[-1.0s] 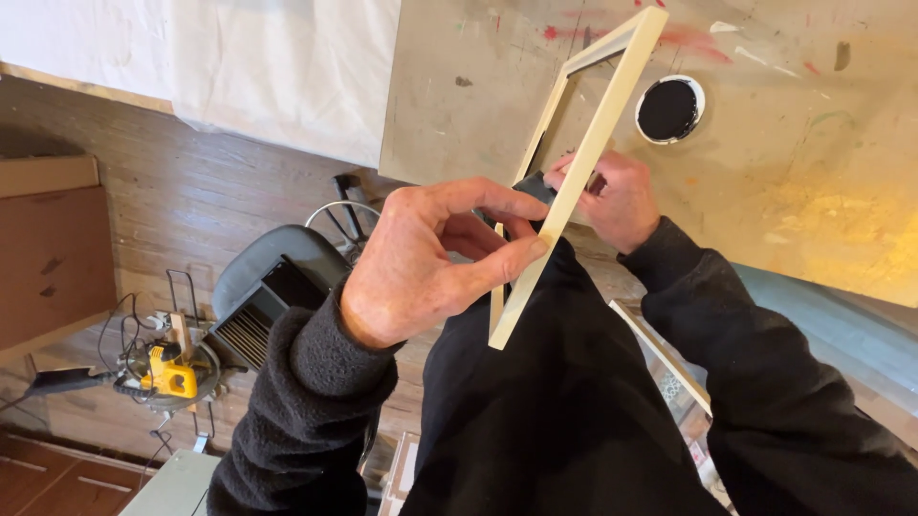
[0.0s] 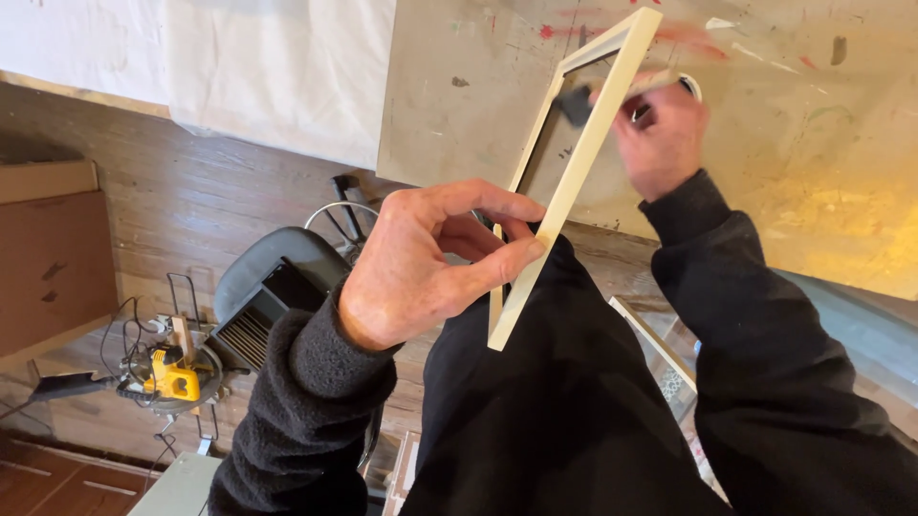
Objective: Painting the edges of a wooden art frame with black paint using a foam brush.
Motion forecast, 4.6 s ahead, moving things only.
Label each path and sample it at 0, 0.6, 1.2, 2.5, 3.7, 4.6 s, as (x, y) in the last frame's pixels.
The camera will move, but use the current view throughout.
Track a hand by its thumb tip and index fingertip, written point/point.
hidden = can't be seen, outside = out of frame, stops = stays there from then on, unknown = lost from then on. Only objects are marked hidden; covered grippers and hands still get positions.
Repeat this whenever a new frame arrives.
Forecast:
light wooden art frame: (558, 162) (556, 159) (555, 161) (551, 201) stops
foam brush with wooden handle: (600, 96) (589, 98) (576, 138) (792, 129) (764, 140) (742, 118)
left hand: (526, 252)/(533, 217) (529, 250)/(536, 215) (527, 251)/(535, 215) (526, 274)/(531, 243) (484, 324)/(487, 311) (490, 323)/(492, 313)
right hand: (598, 106)/(601, 95) (572, 136)/(566, 114) (572, 169)/(554, 149) (739, 144)/(806, 106) (770, 139)/(771, 134) (751, 115)/(745, 114)

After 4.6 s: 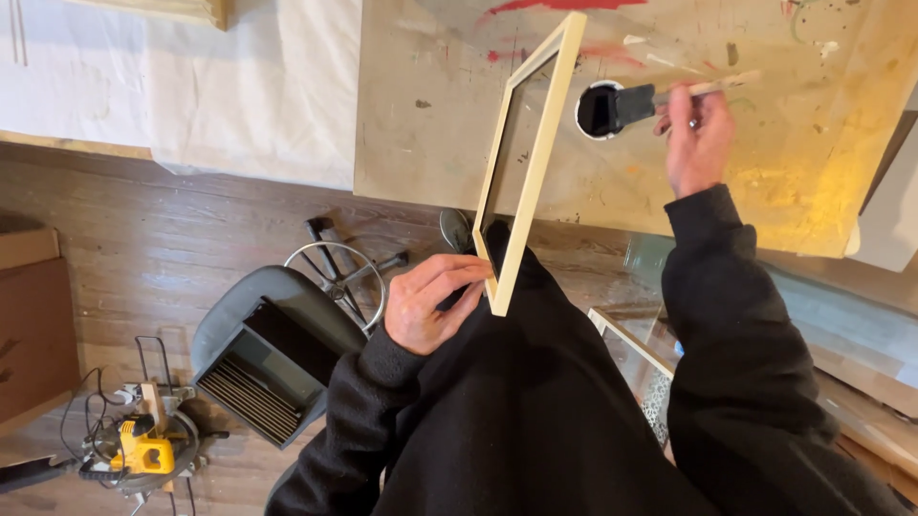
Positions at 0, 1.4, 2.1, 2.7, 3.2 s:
foam brush with wooden handle: (671, 96) (596, 245) (587, 250) (631, 90) outside
right hand: (678, 92)/(674, 94) (579, 260)/(576, 243) (565, 268)/(563, 254) (619, 100)/(627, 76) outside

